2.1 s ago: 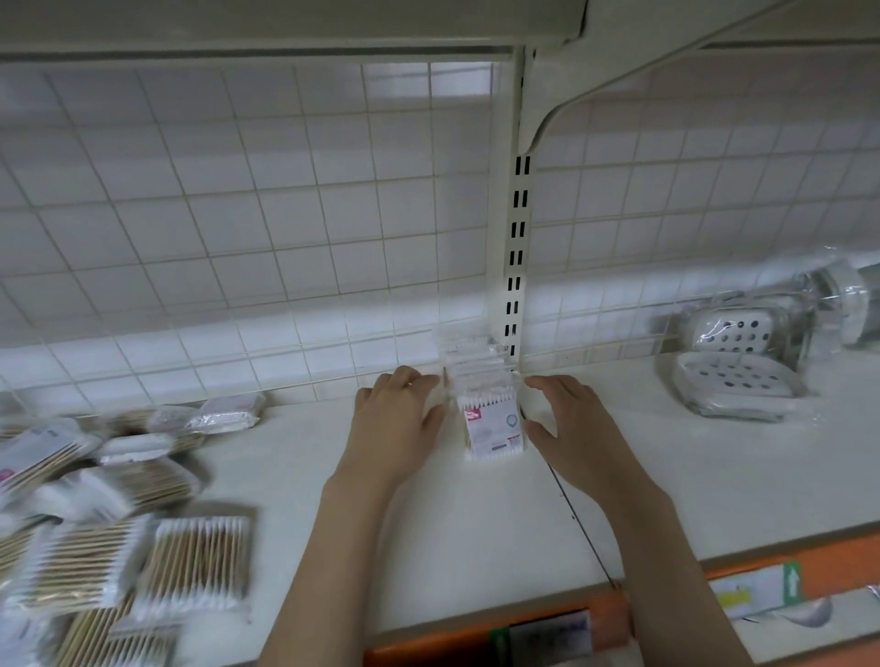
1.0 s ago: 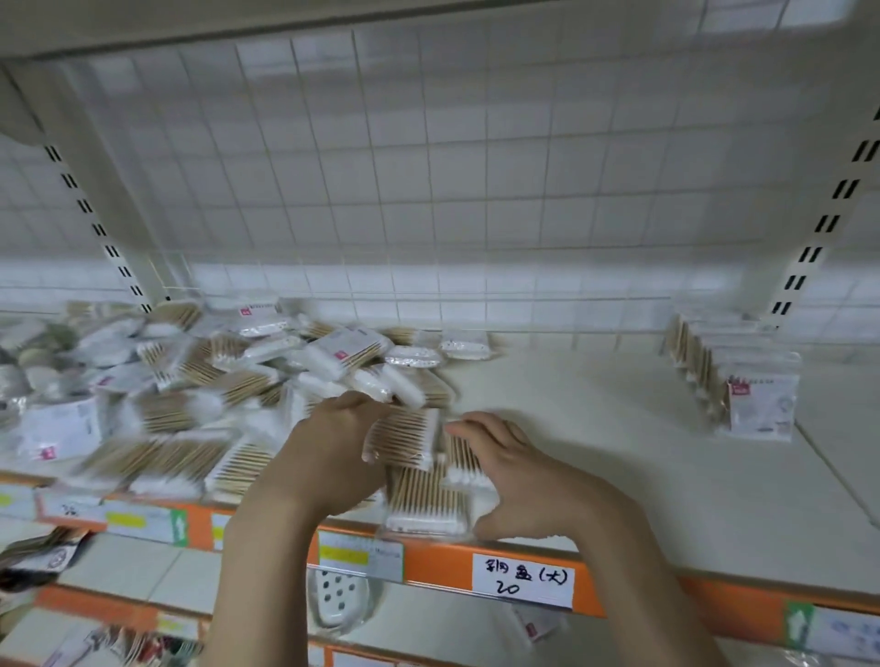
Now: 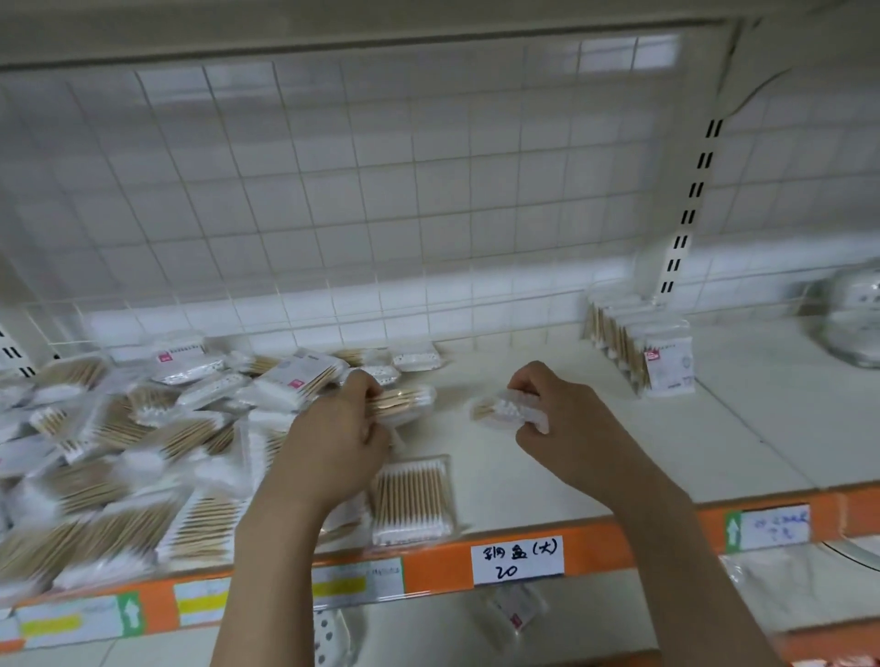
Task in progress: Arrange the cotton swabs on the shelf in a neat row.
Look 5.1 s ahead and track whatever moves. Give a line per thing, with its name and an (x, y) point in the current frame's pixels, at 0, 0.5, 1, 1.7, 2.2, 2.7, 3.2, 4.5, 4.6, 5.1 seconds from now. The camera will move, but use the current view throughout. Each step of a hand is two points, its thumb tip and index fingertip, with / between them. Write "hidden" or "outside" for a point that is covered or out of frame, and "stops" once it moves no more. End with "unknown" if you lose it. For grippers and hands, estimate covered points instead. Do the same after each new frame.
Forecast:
cotton swab pack: (509, 410) (628, 413) (694, 392) (686, 379) (695, 368) (698, 356) hidden hidden hidden hidden
cotton swab pack: (399, 403) (497, 402) (600, 419) (625, 416) (705, 408) (716, 395) (700, 391) stops
cotton swab pack: (411, 501) (411, 501) (411, 501) (411, 501) (411, 501) (411, 501) (411, 501) (408, 494) (413, 490) (454, 422)
cotton swab pack: (341, 520) (341, 520) (341, 520) (341, 520) (341, 520) (341, 520) (341, 520) (335, 500) (335, 500) (364, 481)
left hand: (383, 414)/(381, 382) (479, 399)/(480, 353) (585, 414)/(593, 382) (603, 418)/(610, 391) (688, 392)/(685, 363) (692, 377)/(697, 351) (664, 372)/(643, 326) (352, 526)/(339, 469) (349, 524)/(338, 463) (369, 486)/(363, 459)
right hand: (523, 420)/(508, 393) (646, 418)/(632, 382) (706, 380)/(694, 358) (693, 377)/(679, 334) (716, 363)/(696, 325) (757, 373)/(736, 332) (723, 365)/(709, 324) (395, 548)/(372, 460) (396, 531)/(375, 457) (446, 414)/(444, 402)

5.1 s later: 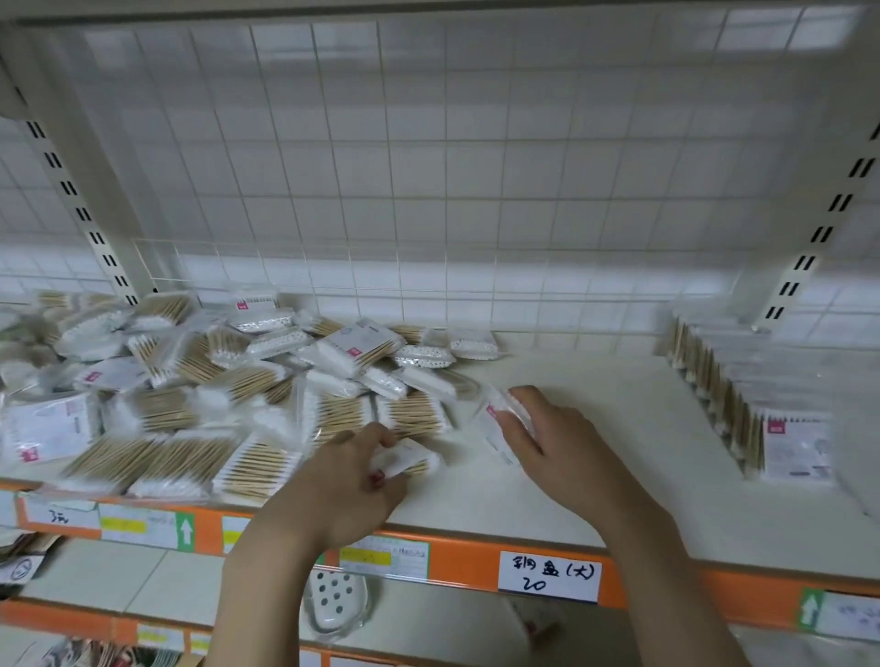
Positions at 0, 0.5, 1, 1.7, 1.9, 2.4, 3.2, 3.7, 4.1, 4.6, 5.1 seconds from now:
cotton swab pack: (503, 419) (651, 424) (799, 472) (798, 468) (799, 466) (813, 466) (813, 466) (813, 466) (813, 466) (813, 466) hidden
cotton swab pack: (406, 461) (530, 435) (648, 448) (641, 452) (641, 444) (617, 437) (463, 362) (458, 351) (505, 344) (557, 370) (687, 418)
cotton swab pack: (473, 344) (473, 344) (473, 344) (473, 344) (473, 344) (473, 344) (473, 343) (483, 333) (552, 343) (636, 386) (847, 492)
left hand: (409, 467)/(407, 439) (518, 423)/(521, 412) (651, 395)/(608, 406) (643, 450)/(597, 346) (644, 446)/(609, 361) (582, 430)/(620, 404) (427, 354)/(472, 348) (455, 352)/(475, 332) (490, 353)/(521, 334) (535, 379)/(581, 340) (671, 409)/(713, 378)
right hand: (498, 410)/(497, 397) (666, 424)/(653, 376) (822, 452)/(797, 412) (824, 437)/(801, 392) (816, 432)/(807, 378) (669, 419)/(645, 376) (488, 349)/(470, 321) (496, 336)/(469, 294) (565, 335)/(547, 311) (643, 386)/(647, 344) (835, 474)/(863, 453)

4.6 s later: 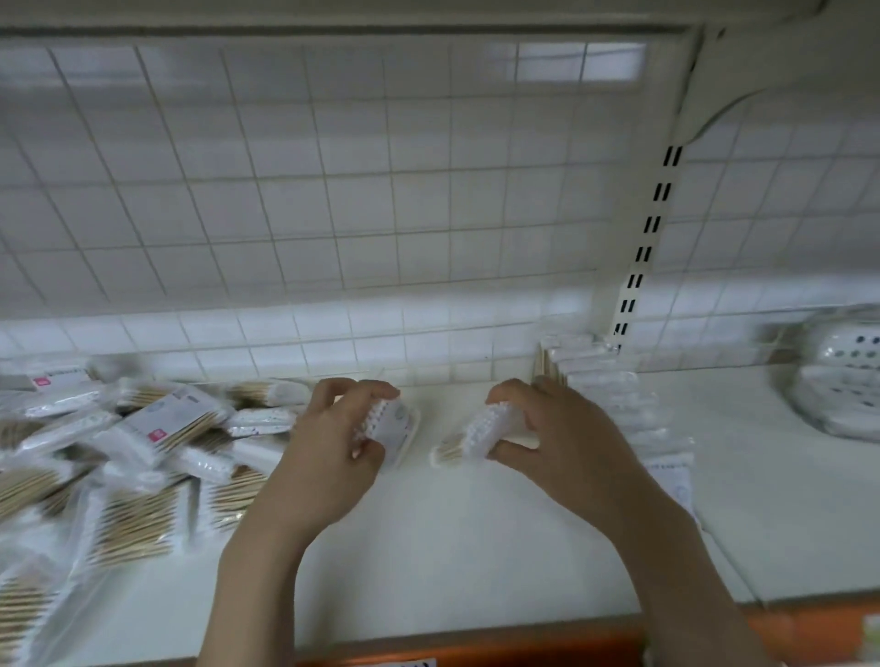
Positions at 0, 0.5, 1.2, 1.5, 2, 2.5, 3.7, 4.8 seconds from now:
cotton swab pack: (389, 429) (515, 468) (688, 563) (690, 560) stops
cotton swab pack: (474, 435) (674, 525) (694, 487) (694, 487) hidden hidden hidden hidden
cotton swab pack: (261, 421) (261, 421) (261, 421) (261, 421) (261, 421) (261, 421) (341, 468) (459, 378)
cotton swab pack: (282, 393) (282, 393) (282, 393) (282, 393) (282, 393) (282, 393) hidden (384, 386)
left hand: (369, 441)/(407, 394) (504, 460)/(537, 424) (697, 534)/(705, 506) (696, 528)/(694, 490) (524, 470)/(522, 433) (215, 495)/(208, 454) (279, 402)/(288, 349) (375, 370)/(388, 355)
right hand: (477, 436)/(480, 388) (660, 507)/(680, 482) (717, 517)/(695, 440) (741, 479)/(713, 422) (608, 442)/(587, 404) (329, 476)/(296, 411) (366, 486)/(321, 443) (473, 373)/(462, 359)

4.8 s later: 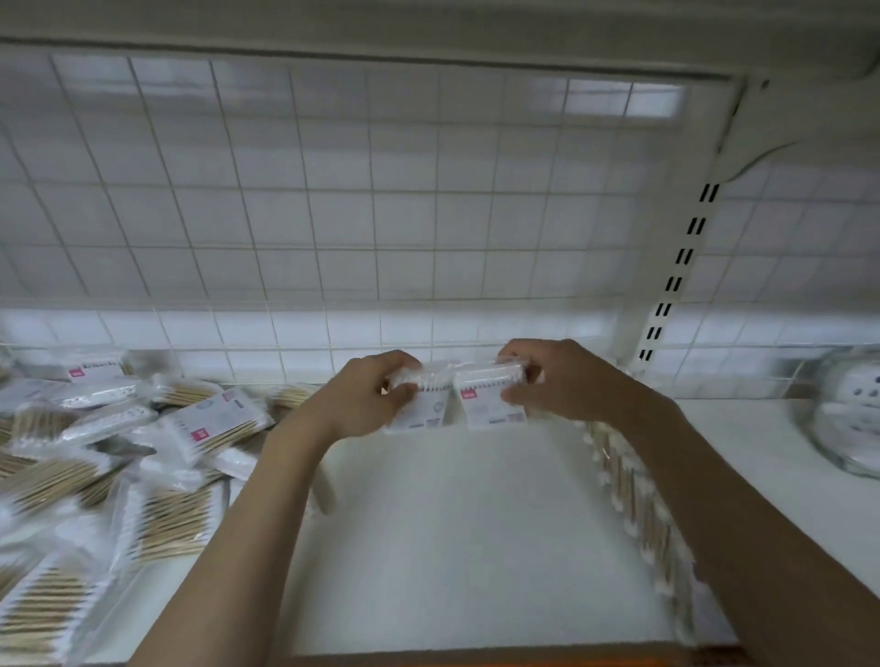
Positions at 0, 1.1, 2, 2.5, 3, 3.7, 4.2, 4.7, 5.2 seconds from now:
cotton swab pack: (491, 395) (534, 380) (543, 363) hidden hidden hidden hidden hidden hidden
cotton swab pack: (419, 399) (518, 399) (542, 390) (524, 396) (524, 396) (524, 396) hidden hidden hidden
cotton swab pack: (291, 399) (291, 399) (291, 399) (291, 399) (291, 399) (363, 393) (477, 413) (523, 420) (514, 417)
cotton swab pack: (213, 424) (213, 424) (213, 424) (213, 424) (246, 416) (253, 380) (379, 408) (454, 439) (448, 437)
left hand: (410, 382)/(422, 368) (500, 377)/(505, 367) (524, 364)/(510, 343) (382, 371)/(373, 349) (266, 452)/(229, 386) (259, 384)/(245, 390) (375, 395)/(360, 381) (434, 434)/(452, 391) (413, 415)/(455, 424)
right hand: (507, 391)/(497, 376) (548, 355)/(546, 353) (550, 331)/(533, 331) (429, 357)/(417, 350) (310, 426)/(289, 361) (360, 396)/(366, 384) (460, 390)/(464, 382) (532, 408)/(515, 391) (527, 401)/(506, 385)

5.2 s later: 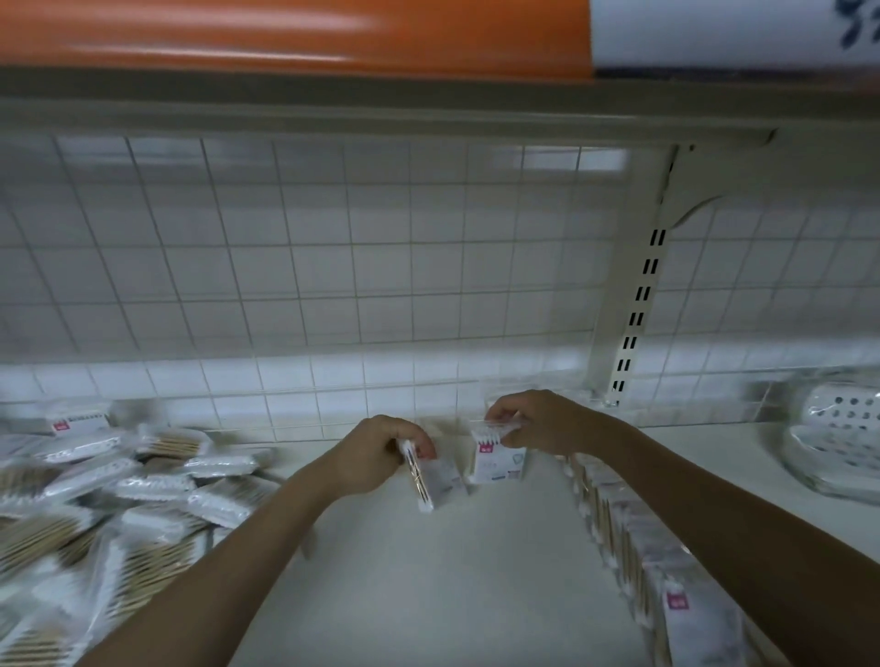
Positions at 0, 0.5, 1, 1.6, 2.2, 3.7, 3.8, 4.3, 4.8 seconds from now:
cotton swab pack: (496, 452) (514, 447) hidden hidden hidden hidden hidden hidden hidden
cotton swab pack: (430, 476) (490, 472) (518, 466) (526, 451) hidden hidden hidden hidden hidden
cotton swab pack: (227, 463) (227, 463) (227, 463) (227, 463) hidden (423, 459) (434, 460) (446, 460) (465, 451)
cotton swab pack: (231, 501) (231, 501) (231, 501) (231, 501) (252, 499) (343, 488) (363, 492) (366, 504) (397, 500)
left hand: (396, 455)/(435, 462) (486, 462)/(486, 424) (505, 454)/(487, 438) (390, 444)/(387, 424) (261, 552)/(269, 460) (346, 457)/(349, 460) (359, 467)/(371, 457) (352, 461)/(379, 477) (385, 491)/(395, 461)
right hand: (506, 436)/(485, 421) (510, 436)/(492, 424) (504, 445)/(495, 413) (514, 446)/(502, 407) (374, 485)/(364, 430) (427, 458)/(418, 428) (438, 460)/(425, 429) (461, 466)/(440, 441) (472, 444)/(455, 418)

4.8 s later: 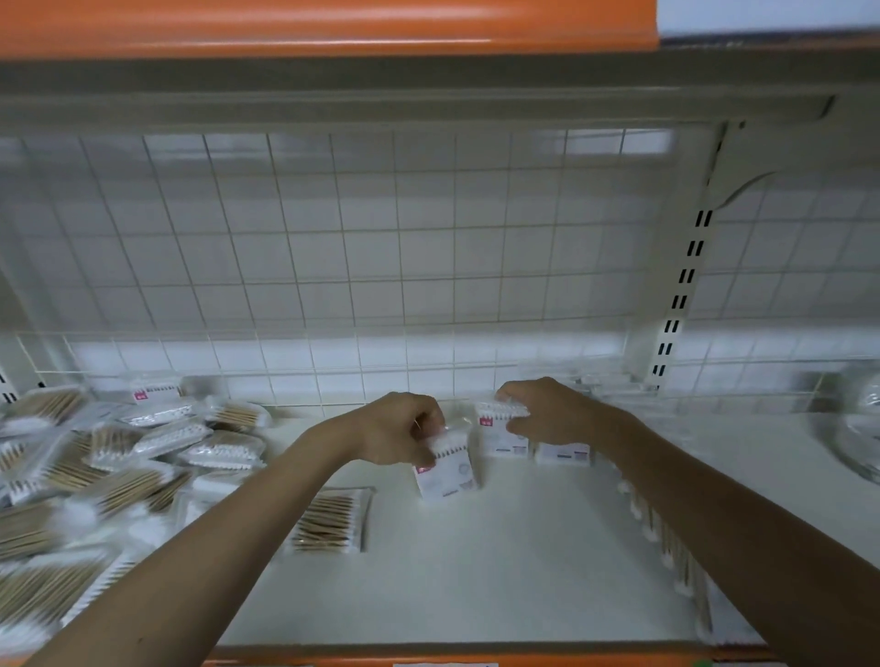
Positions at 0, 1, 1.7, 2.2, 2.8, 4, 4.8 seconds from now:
cotton swab pack: (503, 429) (573, 432) hidden hidden hidden hidden hidden
cotton swab pack: (444, 463) (586, 467) (590, 461) (577, 482) (577, 482) (577, 482) hidden
cotton swab pack: (329, 520) (329, 520) (329, 520) (329, 520) (319, 518) (476, 436) (581, 448)
cotton swab pack: hidden hidden hidden hidden (223, 544) (402, 471) (577, 496)
left hand: (430, 459)/(440, 433) (550, 420)/(540, 403) (456, 431)/(449, 424) (384, 448)/(379, 434) (246, 543)/(241, 488) (423, 416)/(430, 427) (566, 486)/(552, 431)
right hand: (511, 421)/(494, 397) (577, 471)/(552, 412) (571, 454)/(554, 403) (451, 468)/(437, 416) (314, 552)/(320, 502) (480, 432)/(465, 399) (602, 451)/(581, 441)

